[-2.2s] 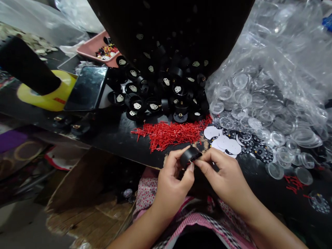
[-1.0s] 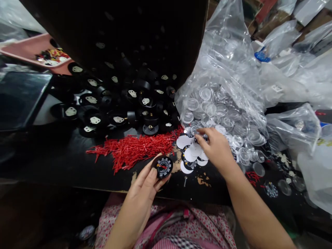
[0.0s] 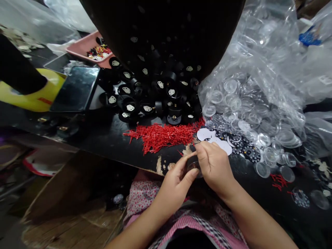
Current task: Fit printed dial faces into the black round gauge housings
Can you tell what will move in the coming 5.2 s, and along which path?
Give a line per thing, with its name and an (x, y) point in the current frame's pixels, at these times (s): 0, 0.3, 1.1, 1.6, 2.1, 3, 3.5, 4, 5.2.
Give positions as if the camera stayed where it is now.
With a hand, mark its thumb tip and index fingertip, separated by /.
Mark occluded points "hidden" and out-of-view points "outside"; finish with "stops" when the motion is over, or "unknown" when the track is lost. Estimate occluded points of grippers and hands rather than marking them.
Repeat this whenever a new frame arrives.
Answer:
black round gauge housing with dial: (193, 166) (162, 180) hidden hidden hidden hidden hidden hidden hidden
black round gauge housing: (130, 107) (130, 107) (171, 148) (181, 157) (186, 154) (195, 158) (193, 164) (156, 161) (185, 150)
printed dial face: hidden hidden hidden hidden (200, 151) (196, 159) (194, 166) (157, 161) (187, 149)
clear round plastic cover: (193, 165) (163, 182) hidden hidden hidden hidden hidden hidden hidden
left hand: (199, 167)/(200, 151) (162, 180)/(164, 167) (169, 152)/(171, 130) (178, 159)/(182, 152) (176, 149)/(185, 143) (189, 159)/(193, 149) (197, 167)/(197, 156) (158, 161)/(157, 155) (188, 157)/(187, 147)
right hand: (197, 145)/(199, 160) (184, 154)/(187, 165) (185, 150)/(184, 155) (198, 157)/(199, 157) (205, 153)/(200, 146) (200, 153)/(199, 154) (200, 162)/(198, 155) (182, 152)/(183, 154) (193, 155)/(195, 162)

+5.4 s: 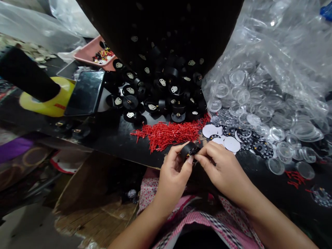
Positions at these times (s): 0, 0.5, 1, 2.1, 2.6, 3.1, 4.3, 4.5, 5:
black round gauge housing: (189, 151) (191, 147) (191, 143) (197, 151) (188, 163) hidden hidden hidden hidden
black round gauge housing: (130, 116) (130, 116) (130, 116) (130, 116) (130, 116) (130, 116) (193, 148) (196, 148) (199, 153)
clear round plastic cover: hidden hidden (205, 131) (197, 151) hidden hidden hidden hidden hidden
left hand: (191, 156)/(190, 148) (192, 153)/(192, 141) (187, 145)/(187, 137) (198, 152)/(198, 139) (196, 165)/(196, 151) (124, 129)/(111, 116) (186, 146)/(192, 136) (190, 148)/(195, 139) (201, 157)/(200, 143)
right hand: (197, 155)/(200, 163) (199, 151)/(194, 150) (204, 127)/(202, 129) (202, 140)/(198, 139) (183, 148)/(194, 158) (182, 159)/(187, 167) (205, 156)/(200, 143) (210, 147)/(209, 150) (205, 149)/(212, 152)

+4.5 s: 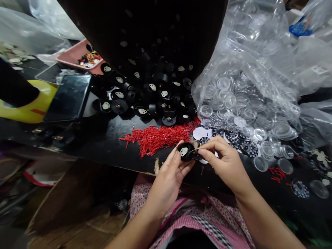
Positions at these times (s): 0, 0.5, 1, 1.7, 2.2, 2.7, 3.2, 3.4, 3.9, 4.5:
black round gauge housing: (186, 151) (189, 156) (179, 164) (167, 150) (181, 150) (177, 156) (178, 154) (184, 150) (183, 148) (184, 155)
printed dial face: (196, 154) (192, 157) (180, 164) (168, 150) (182, 150) (183, 150) (184, 151) (185, 151) (183, 148) (185, 156)
clear round plastic cover: hidden hidden hidden hidden hidden hidden hidden hidden (206, 113) (185, 155)
left hand: (179, 151)/(185, 142) (190, 160)/(190, 146) (179, 164)/(180, 154) (166, 149)/(167, 139) (182, 155)/(180, 145) (178, 161)/(178, 149) unknown
right hand: (198, 150)/(197, 153) (194, 152)/(201, 154) (190, 157)/(185, 153) (186, 149)/(188, 154) (186, 154)/(188, 160) (184, 159)/(189, 169) (186, 154)/(184, 158) (188, 150)/(186, 154) (207, 113)/(204, 105) (187, 147)/(182, 144)

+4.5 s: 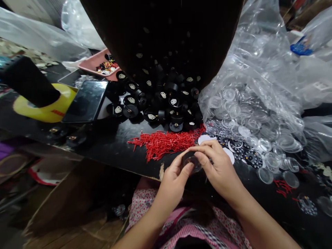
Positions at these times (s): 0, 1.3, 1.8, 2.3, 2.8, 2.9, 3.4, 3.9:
black round gauge housing: (151, 116) (138, 119) (182, 162) (203, 155) (200, 155) (202, 154) (200, 153) (188, 157)
left hand: (193, 161)/(194, 150) (140, 126)/(134, 117) (178, 158)/(181, 153) (199, 150)/(200, 148) (197, 153)/(196, 148) (198, 152)/(197, 147) (197, 152)/(195, 147) (182, 155)/(184, 147)
right hand: (195, 153)/(190, 151) (211, 157)/(211, 145) (231, 161)/(230, 153) (238, 154)/(234, 146) (235, 141)/(242, 133) (230, 140)/(239, 131) (221, 146)/(221, 138) (199, 149)/(201, 135)

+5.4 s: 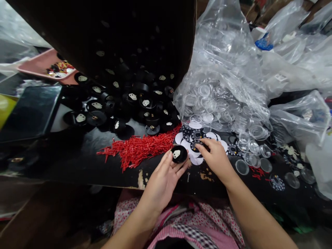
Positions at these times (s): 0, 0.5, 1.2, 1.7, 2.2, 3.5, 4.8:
black round gauge housing: (178, 154) (167, 160) (170, 163) (164, 175) (145, 169) (160, 162) hidden
printed dial face: (197, 145) (186, 149) (172, 164) (165, 176) (146, 168) (162, 161) hidden
left hand: (173, 152)/(179, 148) (155, 155)/(168, 150) (166, 165)/(169, 153) (168, 176)/(168, 166) (144, 169)/(146, 162) (162, 166)/(161, 158) unknown
right hand: (197, 145)/(195, 143) (189, 148)/(186, 140) (175, 157)/(179, 158) (174, 173)/(169, 168) (167, 152)/(171, 151) (168, 164)/(170, 171) (191, 122)/(192, 119)

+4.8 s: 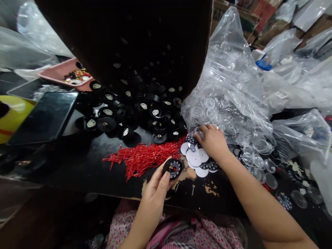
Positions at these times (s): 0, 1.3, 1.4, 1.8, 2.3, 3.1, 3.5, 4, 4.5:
black round gauge housing: (128, 133) (128, 133) (128, 133) (115, 141) (166, 170) (177, 173) (177, 179) (160, 176) (159, 171)
printed dial face: hidden hidden hidden (194, 161) (186, 167) (179, 174) (178, 180) (161, 177) (160, 170)
right hand: (197, 132)/(199, 129) (160, 179)/(160, 185) (155, 188)/(156, 195) (189, 169)/(188, 164) (188, 169)/(184, 156) (181, 167)/(185, 170) (183, 176)/(186, 173) (182, 159)/(184, 161) (177, 168)/(180, 173)

